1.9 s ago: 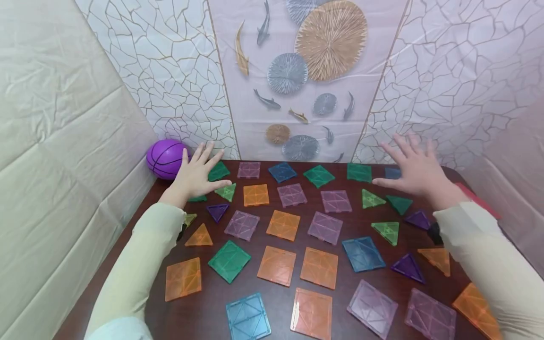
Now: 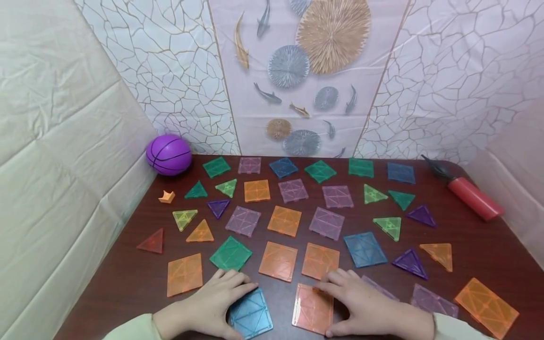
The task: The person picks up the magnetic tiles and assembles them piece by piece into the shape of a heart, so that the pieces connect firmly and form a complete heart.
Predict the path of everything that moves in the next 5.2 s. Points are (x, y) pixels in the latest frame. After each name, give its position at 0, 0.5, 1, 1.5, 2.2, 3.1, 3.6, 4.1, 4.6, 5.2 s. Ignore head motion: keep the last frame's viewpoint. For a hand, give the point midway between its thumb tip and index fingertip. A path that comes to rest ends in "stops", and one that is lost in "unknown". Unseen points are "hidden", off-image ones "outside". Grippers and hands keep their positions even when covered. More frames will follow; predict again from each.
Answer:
light blue square tile: (250, 314) (256, 311) (270, 309) (274, 310) (277, 305) stops
left hand: (261, 307) (266, 309) (278, 307) (283, 307) (288, 271) (286, 258) (285, 260) (284, 278) (282, 288) (282, 288)
right hand: (321, 307) (319, 310) (317, 311) (316, 310) (320, 310) (319, 310) (319, 309) (322, 286) (327, 262) (317, 266)

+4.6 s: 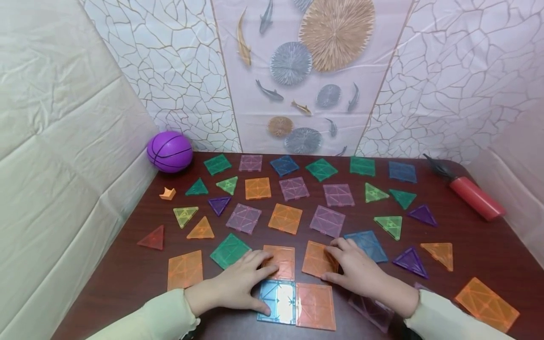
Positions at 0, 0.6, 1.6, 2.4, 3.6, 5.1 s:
light blue square tile: (277, 301) (277, 301) (285, 290) stops
orange square tile: (315, 306) (315, 306) (322, 294) stops
orange square tile: (278, 263) (278, 263) (287, 254) stops
purple square tile: (327, 221) (327, 221) (327, 221) (326, 220) (319, 228) (322, 232)
left hand: (282, 286) (282, 285) (291, 275) unknown
right hand: (327, 260) (318, 264) (326, 243) (330, 217) (321, 224) (327, 230)

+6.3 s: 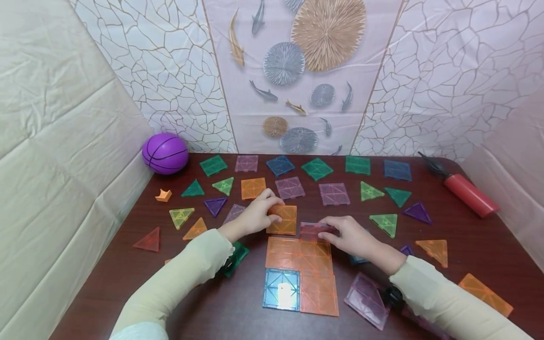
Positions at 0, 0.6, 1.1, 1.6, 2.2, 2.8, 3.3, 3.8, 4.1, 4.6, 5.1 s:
orange square tile: (281, 219) (284, 225) stops
blue square tile: (357, 260) (357, 260) (357, 260) (357, 260) (360, 247) (354, 239) (354, 239) (351, 246) (350, 247) (345, 248) (341, 246)
left hand: (289, 211) (291, 219) (291, 226) stops
right hand: (321, 231) (321, 232) (321, 231) (342, 231) (362, 244) (358, 234) (360, 232) (357, 237) (356, 237) (347, 240) (339, 243)

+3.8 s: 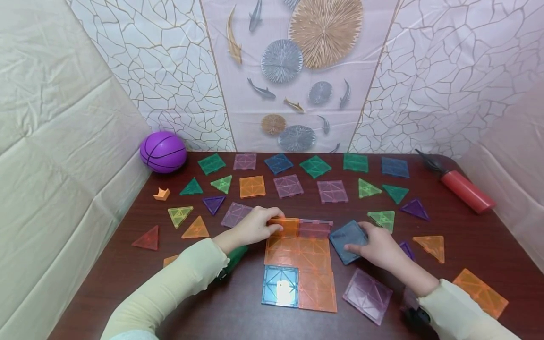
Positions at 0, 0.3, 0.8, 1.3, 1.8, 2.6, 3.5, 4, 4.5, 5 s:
light blue square tile: (280, 286) (280, 286) (280, 286) (280, 286) (280, 286) (284, 261) stops
orange square tile: (317, 290) (317, 290) (317, 290) (317, 290) (317, 290) (317, 261) stops
orange square tile: (282, 251) (282, 251) (282, 251) (282, 251) (282, 251) (283, 230) stops
orange square tile: (314, 253) (314, 253) (314, 253) (314, 253) (314, 253) (313, 231) stops
purple square tile: (315, 229) (315, 229) (315, 229) (315, 229) (315, 229) (312, 207) stops
orange square tile: (284, 227) (284, 227) (284, 226) (283, 226) (283, 227) (283, 208) stops
blue square tile: (349, 242) (348, 243) (343, 244) (339, 242) (337, 242) (332, 218) stops
purple square tile: (367, 297) (367, 297) (367, 297) (367, 297) (367, 297) (367, 297) (367, 297) (365, 294) (359, 273) (351, 256)
left hand: (290, 224) (289, 224) (290, 224) (290, 225) (287, 226) (287, 206) stops
right hand: (355, 234) (354, 234) (345, 237) (337, 240) (335, 242) (332, 217) (358, 266) (361, 284) (362, 260) (358, 244)

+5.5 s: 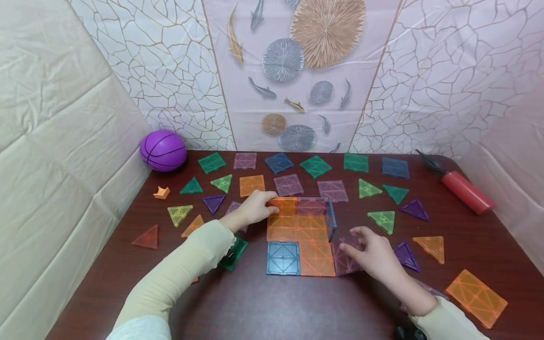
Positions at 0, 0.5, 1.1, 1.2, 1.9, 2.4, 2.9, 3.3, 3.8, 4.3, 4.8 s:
purple square tile: (348, 254) (339, 252) stops
purple square tile: (234, 208) (234, 208) (234, 208) (234, 208) (234, 208) (241, 217) (244, 215) (246, 209) (248, 209) (254, 215) (258, 218)
left hand: (286, 206) (286, 206) (287, 206) (286, 206) (263, 203) (250, 213) (254, 211) (256, 201) (254, 198) (258, 205) (265, 208)
right hand: (350, 238) (339, 238) (337, 235) (336, 234) (332, 226) stops

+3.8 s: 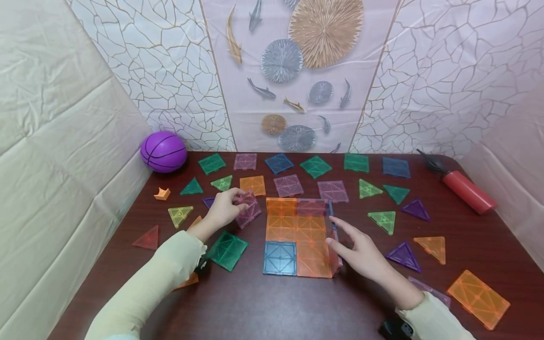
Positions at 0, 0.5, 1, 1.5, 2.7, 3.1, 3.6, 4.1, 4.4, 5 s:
purple square tile: (247, 210) (253, 216) (258, 218) (263, 219) stops
green square tile: (227, 250) (227, 250) (227, 250) (227, 250) (228, 250) (232, 248) (232, 240) (240, 245) (246, 247) (253, 250)
left hand: (254, 199) (258, 206) (265, 209) (274, 210) (243, 244) (247, 244) (246, 233) (244, 233) (246, 237) (257, 241)

